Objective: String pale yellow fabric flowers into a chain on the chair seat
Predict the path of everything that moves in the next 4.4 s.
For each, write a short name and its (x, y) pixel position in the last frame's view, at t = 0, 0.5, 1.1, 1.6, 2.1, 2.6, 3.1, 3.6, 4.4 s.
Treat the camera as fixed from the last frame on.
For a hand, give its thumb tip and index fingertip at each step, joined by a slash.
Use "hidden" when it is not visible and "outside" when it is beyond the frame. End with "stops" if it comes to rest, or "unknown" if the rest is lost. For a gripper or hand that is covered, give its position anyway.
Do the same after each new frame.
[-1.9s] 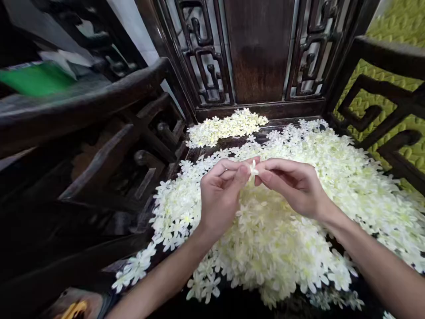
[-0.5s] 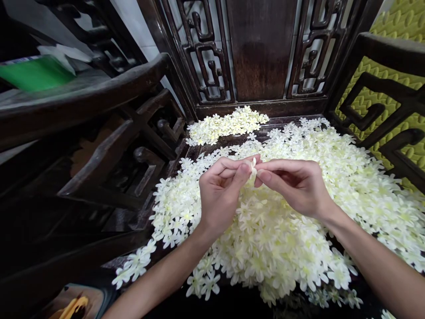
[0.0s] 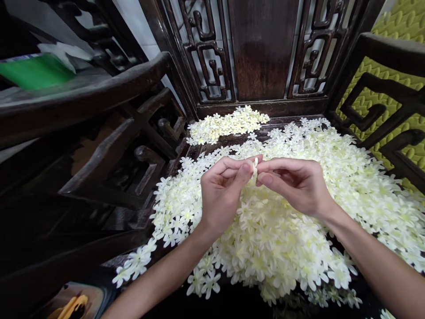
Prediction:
right hand: (262, 184)/(255, 169) (260, 184)/(253, 169) (263, 180)/(255, 173) (261, 175)/(258, 170) (259, 180)/(253, 169) stops

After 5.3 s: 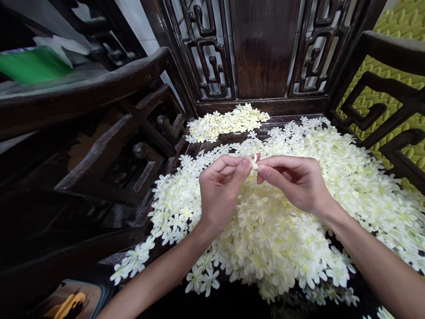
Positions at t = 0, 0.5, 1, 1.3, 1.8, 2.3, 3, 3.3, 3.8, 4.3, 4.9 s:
small pale yellow fabric flower with stem: (254, 164) (254, 164) (255, 163) (256, 163) (260, 167) (240, 157) (254, 165) stops
pale yellow fabric petal layer: (256, 167) (256, 167) (258, 169) (258, 168) (262, 169) (288, 170) (256, 167) (257, 168) (260, 170) (262, 170) (257, 168)
left hand: (250, 160)/(251, 166) (251, 161)/(251, 167) (254, 165)/(253, 167) (255, 165)/(254, 169) (258, 167)/(260, 165) (241, 158)/(242, 160) (251, 162)/(254, 163) (252, 163)/(254, 165) (255, 165)/(257, 169) (252, 165)/(254, 171) (252, 163)/(255, 169)
right hand: (260, 178)/(251, 166) (260, 181)/(254, 168) (263, 179)/(256, 169) (260, 178)/(255, 170) (262, 178)/(261, 178) (289, 168)/(286, 170) (262, 177)/(256, 172) (261, 180)/(256, 172) (261, 175)/(258, 172) (266, 172)/(267, 173) (264, 176)/(259, 172)

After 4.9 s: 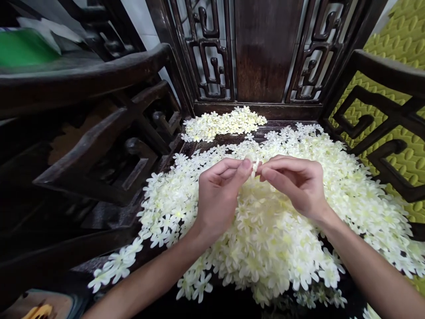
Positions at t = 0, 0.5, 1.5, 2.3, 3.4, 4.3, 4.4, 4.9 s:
right hand: (264, 177)/(259, 172) (262, 177)/(258, 175) (262, 177)/(261, 175) (257, 180)/(255, 173) (258, 181)/(254, 170) stops

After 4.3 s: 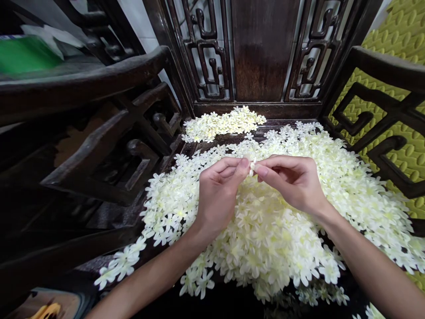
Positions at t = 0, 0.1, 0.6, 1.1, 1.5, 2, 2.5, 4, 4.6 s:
pale yellow fabric petal layer: (253, 168) (253, 168) (253, 168) (253, 169) (253, 169) (253, 168) (253, 168) (258, 169) (265, 159)
left hand: (250, 162)/(251, 167) (250, 163)/(251, 166) (250, 163)/(251, 167) (250, 163)/(251, 167) (251, 162)/(251, 167) (251, 162)/(251, 167) (252, 163)/(251, 167) (251, 166)/(250, 168) (244, 160)/(243, 163)
right hand: (255, 180)/(251, 168) (255, 179)/(252, 169) (256, 178)/(250, 166) (256, 177)/(251, 170) (257, 176)/(251, 167) (254, 179)/(250, 166) (256, 181)/(251, 167) (263, 172)/(259, 173) (273, 159)/(270, 160)

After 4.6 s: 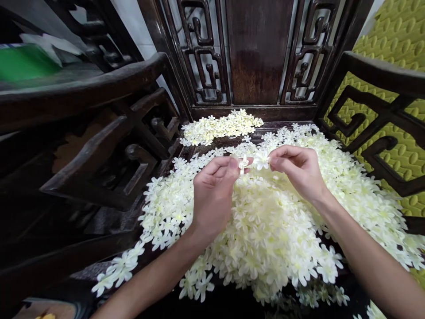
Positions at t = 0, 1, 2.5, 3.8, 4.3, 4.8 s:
small pale yellow fabric flower with stem: (244, 164) (242, 164) (249, 167) (252, 170) (244, 163) (248, 165)
pale yellow fabric petal layer: (262, 161) (261, 162) (253, 169) (255, 171) (261, 160) (263, 164)
left hand: (241, 162)/(239, 165) (240, 159)/(241, 164) (247, 163)/(247, 164) (251, 166)/(250, 169) (240, 159)/(244, 164) (245, 162)/(244, 167)
right hand: (269, 161)/(266, 162) (262, 160)/(264, 168) (254, 181)/(248, 170) (255, 179)/(255, 174) (266, 160)/(264, 164) (263, 171)/(261, 168)

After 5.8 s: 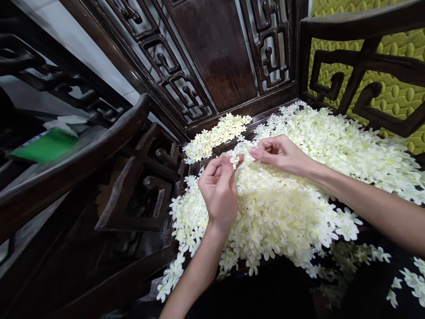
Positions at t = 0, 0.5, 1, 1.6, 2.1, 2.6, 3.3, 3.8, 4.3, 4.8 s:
small pale yellow fabric flower with stem: (234, 160) (235, 161) (236, 161) (236, 161) (239, 160) (241, 162) (238, 163) (241, 163) (243, 164) (246, 165)
pale yellow fabric petal layer: (250, 155) (249, 156) (249, 158) (262, 154) (256, 142) (244, 162) (255, 157) (244, 162) (245, 164) (251, 167)
left hand: (228, 157)/(233, 162) (231, 158)/(235, 161) (231, 158)/(235, 161) (233, 159)/(235, 161) (233, 159)/(236, 161) (237, 160)/(241, 164) (232, 159)/(238, 164) (237, 159)/(240, 163) (239, 160)/(242, 164) (243, 162)/(246, 165)
right hand: (249, 156)/(264, 165) (251, 161)/(249, 156) (249, 163)/(252, 159) (250, 144)/(279, 159) (252, 147)/(258, 152) (248, 170)/(240, 166) (258, 155)/(259, 161) (247, 168)/(243, 166) (246, 168)/(243, 167) (253, 164)/(251, 168)

